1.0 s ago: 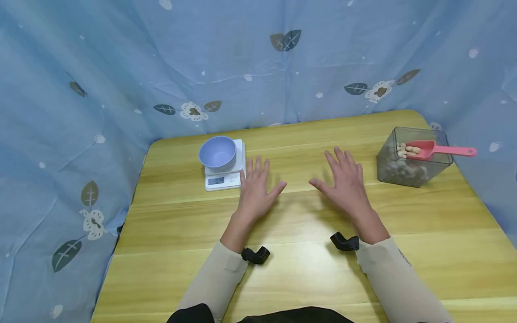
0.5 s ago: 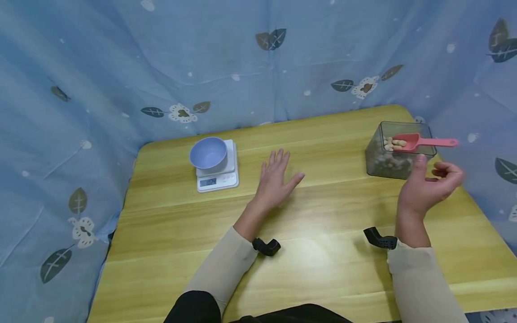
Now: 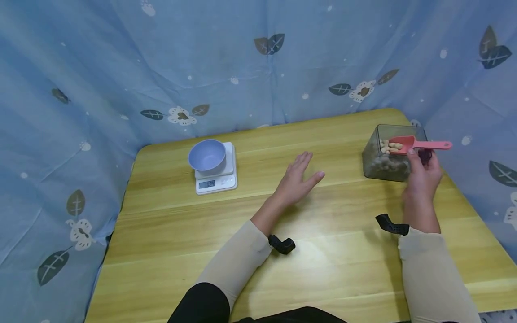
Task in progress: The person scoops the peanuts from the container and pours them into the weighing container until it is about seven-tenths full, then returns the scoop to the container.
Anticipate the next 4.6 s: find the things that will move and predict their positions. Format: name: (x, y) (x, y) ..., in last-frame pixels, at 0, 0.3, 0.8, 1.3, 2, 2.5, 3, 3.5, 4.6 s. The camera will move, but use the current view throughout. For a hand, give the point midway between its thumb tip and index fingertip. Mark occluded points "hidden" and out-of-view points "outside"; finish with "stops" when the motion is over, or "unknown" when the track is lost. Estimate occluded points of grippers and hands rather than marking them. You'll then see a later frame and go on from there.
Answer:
clear grey peanut container: (394, 154) (380, 155) (331, 160) (297, 167) (285, 170) (285, 170) hidden hidden hidden
pink plastic scoop: (413, 144) (397, 145) (343, 148) (306, 156) (295, 159) (294, 161) (292, 158) (288, 160) (299, 157)
left hand: (316, 161) (316, 160) (298, 157) (275, 161) (266, 163) (267, 163) unknown
right hand: (414, 145) (396, 147) (344, 153) (308, 161) (296, 164) (295, 164) (294, 163) (289, 160) (302, 158)

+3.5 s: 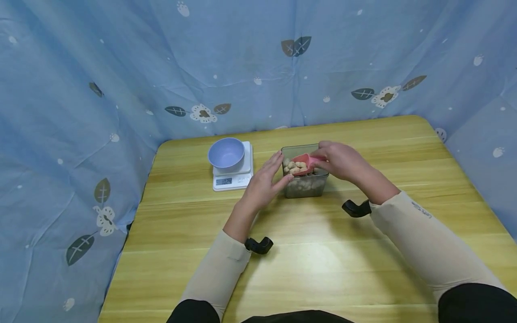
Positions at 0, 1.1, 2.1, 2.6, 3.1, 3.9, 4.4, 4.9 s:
pink plastic scoop: (308, 162) (319, 159) (319, 158) (319, 155) (293, 143) (247, 147) (245, 149) (249, 146)
scoopful of peanuts: (299, 167) (305, 162) (303, 160) (303, 157) (276, 146) (239, 151) (236, 155) (231, 159)
right hand: (308, 162) (322, 161) (321, 159) (321, 156) (293, 144) (246, 150) (244, 150) (249, 148)

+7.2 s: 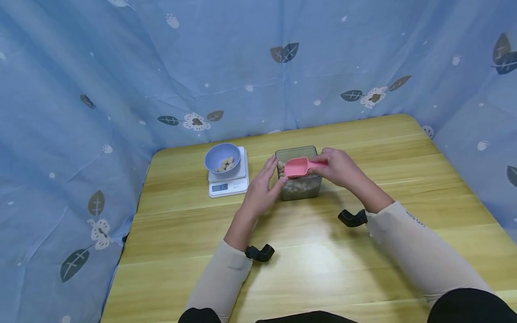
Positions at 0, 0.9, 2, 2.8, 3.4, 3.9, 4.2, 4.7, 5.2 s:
pink plastic scoop: (305, 166) (301, 164) (298, 165) (306, 157) (302, 160) (296, 160) stops
right hand: (307, 168) (305, 164) (303, 167) (312, 155) (307, 157) (299, 162) stops

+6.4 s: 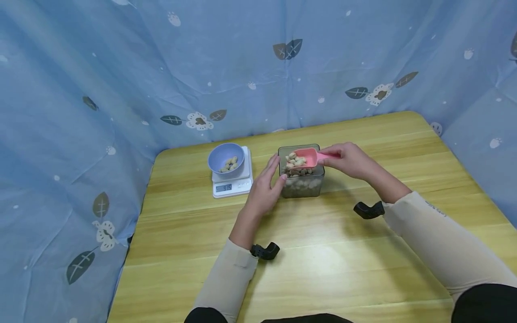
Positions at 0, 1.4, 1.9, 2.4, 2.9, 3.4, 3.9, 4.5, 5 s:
pink plastic scoop: (313, 158) (313, 145) (270, 139) (251, 147) (241, 150) (243, 149) (257, 143) (307, 151) (305, 162)
scoopful of peanuts: (295, 161) (292, 148) (252, 143) (238, 151) (234, 156) hidden hidden hidden hidden
right hand: (316, 157) (315, 147) (271, 139) (251, 148) (243, 154) (245, 148) (258, 146) (311, 151) (311, 162)

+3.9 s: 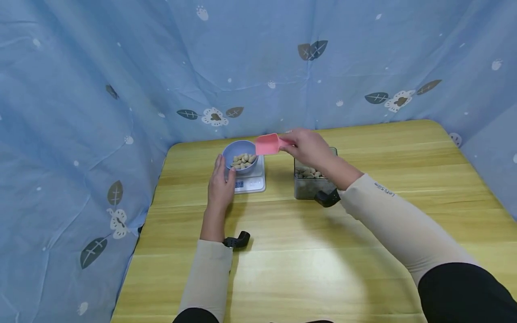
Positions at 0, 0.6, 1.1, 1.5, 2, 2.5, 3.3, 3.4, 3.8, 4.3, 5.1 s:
pink plastic scoop: (275, 143) (326, 154) (323, 165) (323, 165) (321, 166) (321, 167) (317, 169) (316, 169) (321, 167) (328, 164) (328, 165)
right hand: (276, 146) (330, 154) (329, 166) (329, 166) (328, 167) (329, 169) (320, 174) (318, 174) (322, 168) (330, 164) (329, 166)

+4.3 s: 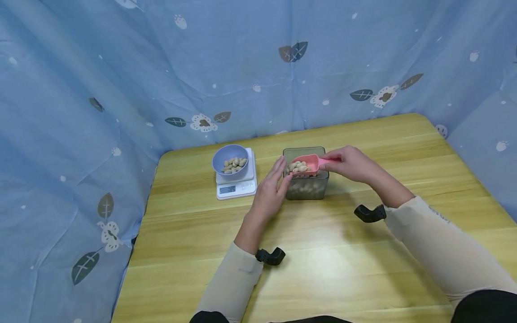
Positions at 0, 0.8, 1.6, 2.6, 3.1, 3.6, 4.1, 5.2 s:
pink plastic scoop: (315, 163) (315, 164) (308, 146) (244, 147) (245, 145) (259, 144) (305, 146) (307, 167)
scoopful of peanuts: (297, 167) (297, 167) (291, 149) (237, 151) (233, 158) hidden hidden hidden
left hand: (286, 167) (225, 162) (215, 164) (215, 164) unknown
right hand: (317, 163) (317, 165) (310, 147) (246, 148) (250, 146) (260, 148) (307, 149) (313, 169)

